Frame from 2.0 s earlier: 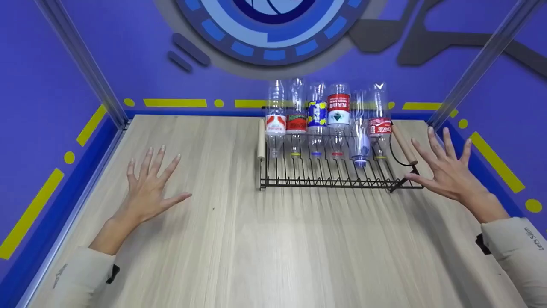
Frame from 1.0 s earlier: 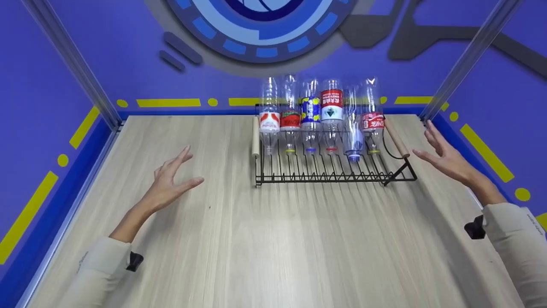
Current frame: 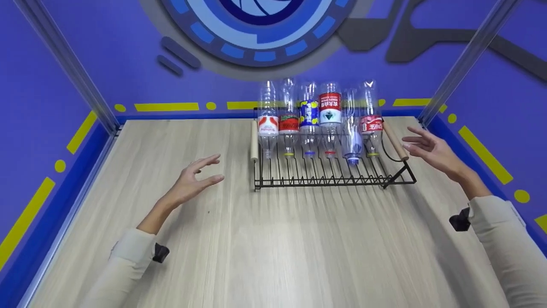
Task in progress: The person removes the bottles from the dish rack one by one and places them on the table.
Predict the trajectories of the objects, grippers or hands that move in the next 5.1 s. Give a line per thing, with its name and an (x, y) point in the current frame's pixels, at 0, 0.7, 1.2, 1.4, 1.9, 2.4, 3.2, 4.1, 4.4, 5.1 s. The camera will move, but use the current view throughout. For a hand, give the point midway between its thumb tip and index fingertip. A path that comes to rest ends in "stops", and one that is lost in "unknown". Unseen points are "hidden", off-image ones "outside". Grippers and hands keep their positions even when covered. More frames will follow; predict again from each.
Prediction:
left hand: (224, 170) (249, 164) (258, 158) stops
right hand: (409, 141) (398, 133) (394, 128) (393, 127) (388, 118) (387, 120) (378, 125) (377, 129) (377, 128) (378, 122)

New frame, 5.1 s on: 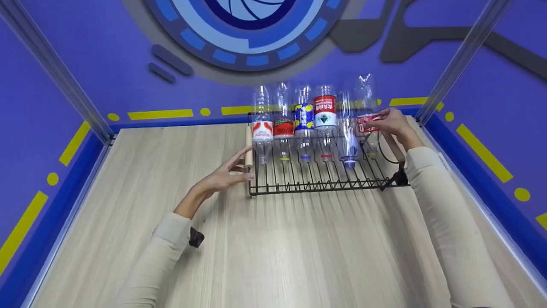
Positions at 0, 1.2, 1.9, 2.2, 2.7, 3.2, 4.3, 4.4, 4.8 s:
clear cola bottle with red label and yellow neck ring: (368, 117) (370, 111) (361, 110) (349, 118) (330, 134) (319, 145) (313, 159) (312, 162) (310, 169)
left hand: (254, 164) (255, 164) (255, 164) (256, 164) (255, 164) (256, 163) (274, 158) (278, 164) (288, 178)
right hand: (374, 123) (377, 116) (370, 116) (359, 121) (342, 133) (332, 144) (328, 158) (327, 161) (324, 166)

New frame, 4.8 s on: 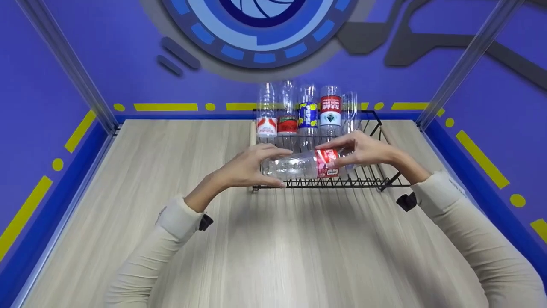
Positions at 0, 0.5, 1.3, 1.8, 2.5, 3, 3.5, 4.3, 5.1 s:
clear cola bottle with red label and yellow neck ring: (314, 164) (312, 165) (297, 151) (282, 135) (257, 109) (237, 103) (224, 109) (222, 122) (232, 133)
left hand: (291, 173) (289, 171) (274, 160) (261, 150) (240, 136) (234, 134) (234, 138) (233, 142) (238, 151)
right hand: (326, 163) (326, 163) (371, 142) (392, 143) (396, 147) stops

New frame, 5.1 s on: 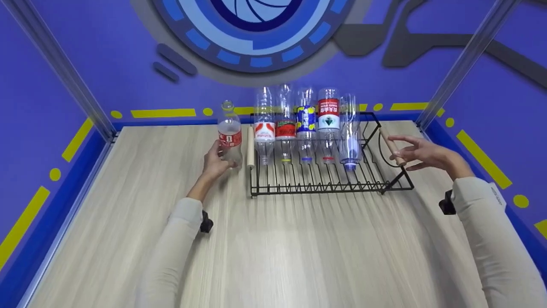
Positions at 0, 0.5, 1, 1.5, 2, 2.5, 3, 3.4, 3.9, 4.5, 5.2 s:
left hand: (236, 156) (238, 155) (240, 155) (237, 155) (227, 159) (243, 161) (256, 162) (259, 166) stops
right hand: (395, 150) (395, 149) (394, 149) (395, 149) (394, 149) (394, 148) (395, 148) (395, 148) (393, 142) (369, 129) (363, 136)

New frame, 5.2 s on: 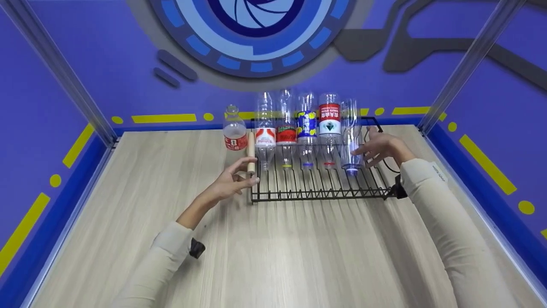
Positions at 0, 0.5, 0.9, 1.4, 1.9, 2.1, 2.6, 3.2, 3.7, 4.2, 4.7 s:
clear bluish bottle with blue neck: (350, 137) (351, 137) (352, 135) (362, 127) (365, 118) (361, 118) (347, 120) (333, 126) (325, 131) (316, 150) (311, 158)
right hand: (365, 142) (362, 144) (363, 144) (372, 138) (370, 137) (368, 139) (361, 141) (351, 145) (346, 147) (342, 153) (340, 158)

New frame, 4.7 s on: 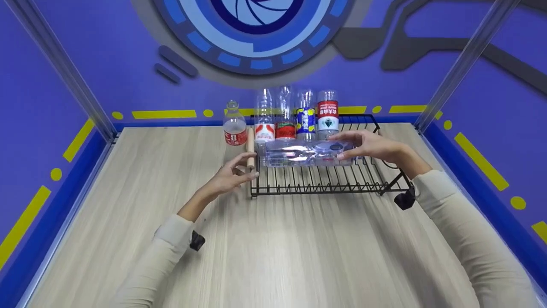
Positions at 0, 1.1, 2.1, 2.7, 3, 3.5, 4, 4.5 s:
clear bluish bottle with blue neck: (309, 153) (299, 169) (284, 160) (260, 144) (252, 136) (234, 130) (218, 125) (207, 124)
left hand: (260, 168) (279, 177) (262, 171) (240, 161) (232, 158) (223, 157) (218, 156) (214, 151)
right hand: (337, 153) (327, 167) (356, 154) (385, 147) (394, 144) (392, 152) stops

